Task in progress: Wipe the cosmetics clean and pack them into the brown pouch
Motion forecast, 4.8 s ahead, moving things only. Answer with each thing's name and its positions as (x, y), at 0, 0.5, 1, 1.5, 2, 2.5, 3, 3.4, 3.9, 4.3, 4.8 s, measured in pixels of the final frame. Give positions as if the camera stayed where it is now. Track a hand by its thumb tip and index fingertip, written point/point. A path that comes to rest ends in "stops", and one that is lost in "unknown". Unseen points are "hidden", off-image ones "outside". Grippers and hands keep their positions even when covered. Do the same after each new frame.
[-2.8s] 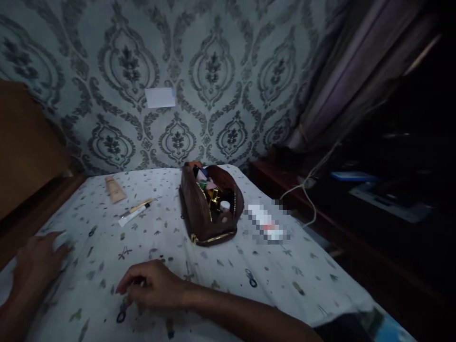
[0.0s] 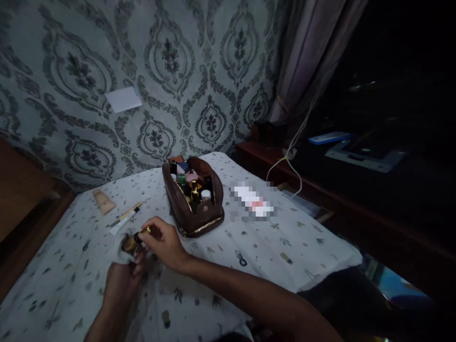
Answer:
small dark bottle with gold cap: (135, 239) (141, 236) (131, 250) (134, 257) (129, 258) (137, 251) (139, 246) (141, 240) (136, 241) (141, 240) (137, 247)
white wiping cloth: (120, 251) (127, 243) (118, 252) (124, 257) (122, 260) (118, 255) (124, 261) (130, 258) (129, 268) (123, 262) (122, 277)
left hand: (142, 239)/(136, 241) (122, 232)/(129, 231) (123, 240)/(124, 245) (129, 244)/(129, 251) (128, 245)/(126, 256) (121, 244)/(125, 247) (126, 246)/(128, 254) (128, 244)/(138, 248) (128, 247)/(141, 259) (118, 241)/(132, 263) (124, 247)/(132, 242)
right hand: (139, 234)/(142, 231) (142, 234)/(139, 225) (134, 249)/(137, 243) (129, 265)/(129, 260) (132, 262)/(128, 266) (132, 257)/(136, 248) (131, 259)/(139, 245) (134, 252)/(138, 244) (130, 253)/(132, 244) (135, 244)/(141, 241) (134, 255)/(132, 248)

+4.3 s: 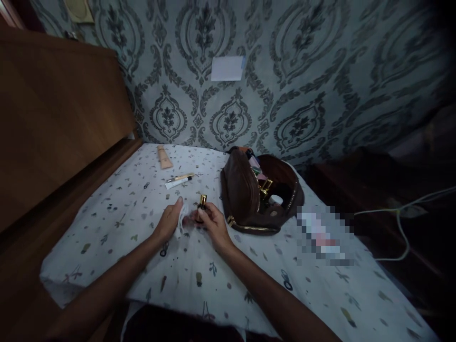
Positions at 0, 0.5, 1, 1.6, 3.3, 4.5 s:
small dark bottle with gold cap: (201, 207) (196, 211) (197, 214) (197, 214) (284, 164) (264, 180)
white wiping cloth: (180, 216) (180, 228) (179, 228) (179, 226) (186, 233) (188, 234)
left hand: (183, 197)/(185, 221) (190, 206)/(192, 205) (191, 206)/(189, 210) (189, 203)/(186, 209) (205, 212)/(196, 212) (204, 214)/(198, 216)
right hand: (198, 208)/(198, 208) (192, 216)/(190, 210) (191, 217)/(191, 210) (192, 216)/(189, 214) (280, 167)/(283, 163) (265, 178)/(264, 176)

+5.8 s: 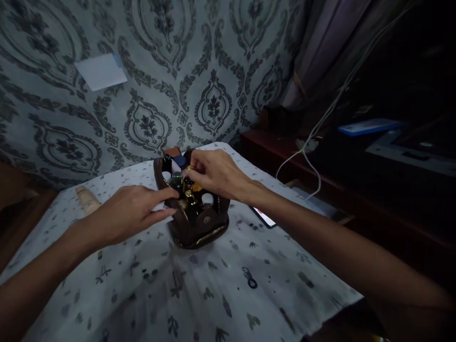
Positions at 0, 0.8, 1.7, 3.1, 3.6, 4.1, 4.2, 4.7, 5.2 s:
small dark bottle with gold cap: (188, 182) (180, 189) (175, 191) (173, 192) (172, 193) (170, 191) (170, 191) (170, 189) (172, 194)
left hand: (174, 209)/(177, 200) (177, 193)/(172, 190) (171, 190)/(168, 194) (169, 192)/(163, 197) (168, 192)/(162, 197) (166, 191)/(160, 196) (166, 191)/(161, 197) (162, 193)/(160, 197) (169, 193)/(167, 195)
right hand: (189, 170)/(191, 172) (178, 190)/(182, 189) (185, 210)/(189, 210) (185, 197)/(183, 198) (184, 195)/(182, 197) (187, 203)/(192, 208) (188, 202)/(193, 208) (187, 203)/(191, 207) (190, 198)/(189, 204)

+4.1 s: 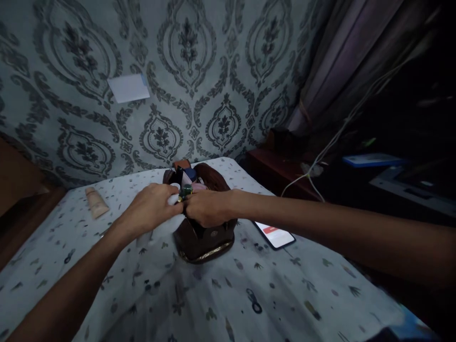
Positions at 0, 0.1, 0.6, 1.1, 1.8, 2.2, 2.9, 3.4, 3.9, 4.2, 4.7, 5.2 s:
left hand: (181, 203)/(174, 207) (180, 203)/(174, 207) (177, 204)/(173, 207) (182, 205)/(178, 206) (169, 206)/(165, 193) (177, 216)/(171, 203) stops
right hand: (197, 216)/(201, 221) (199, 215)/(202, 221) (196, 215)/(200, 220) (200, 211)/(199, 217) (204, 213)/(202, 216) (197, 214)/(196, 217) (195, 210)/(190, 209) (182, 210)/(179, 204) (192, 211)/(183, 207) (192, 212)/(192, 208) (198, 216)/(193, 210) (205, 212)/(197, 209)

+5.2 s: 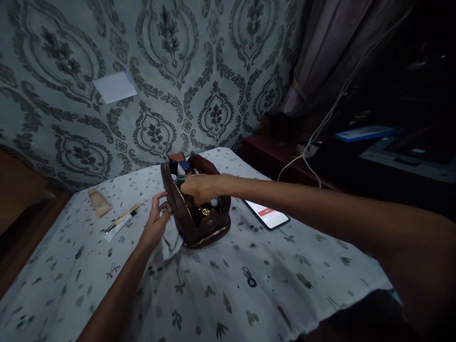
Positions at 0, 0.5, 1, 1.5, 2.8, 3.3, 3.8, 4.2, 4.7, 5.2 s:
left hand: (173, 207)/(167, 195) (172, 206)/(167, 195) (172, 207)/(167, 195) (172, 205)/(168, 195) (172, 206)/(167, 195) (174, 206)/(171, 192) (173, 203)/(170, 193) (171, 203)/(169, 193) (172, 203)/(166, 183) (172, 204)/(166, 185)
right hand: (197, 201)/(191, 199) (197, 195)/(191, 201) (194, 199)/(187, 198) (195, 202)/(189, 199) (196, 201)/(189, 199) (195, 200)/(190, 198) (183, 168)/(179, 165) (181, 167)/(181, 173) (183, 170)/(184, 177) (185, 169)/(186, 177)

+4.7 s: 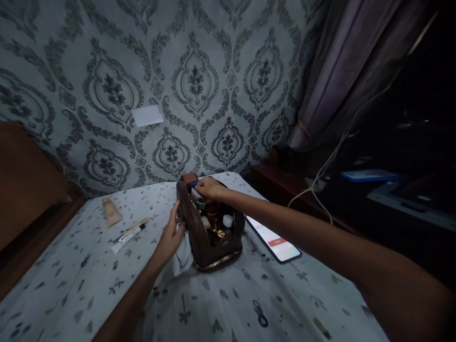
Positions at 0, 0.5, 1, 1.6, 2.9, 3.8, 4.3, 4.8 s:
white wiping cloth: (182, 257) (182, 257) (143, 255) hidden (127, 290) (108, 317) (132, 295) (113, 294)
white tube with black cap: (126, 239) (126, 239) (126, 239) (136, 234) (160, 276) (140, 277) (158, 260) (147, 274)
left hand: (185, 220)/(180, 200) (185, 221)/(180, 201) (149, 231)/(154, 226) (123, 247)/(131, 236) (131, 263)/(136, 249) (114, 257)/(132, 253) (153, 284)/(154, 255) (134, 270)/(131, 293)
right hand: (197, 190)/(197, 196) (199, 189)/(199, 196) (214, 229)/(208, 224) (136, 278)/(138, 276) (152, 257)/(152, 265) (125, 296)/(134, 294) (145, 271)/(150, 266) (146, 271)/(150, 272)

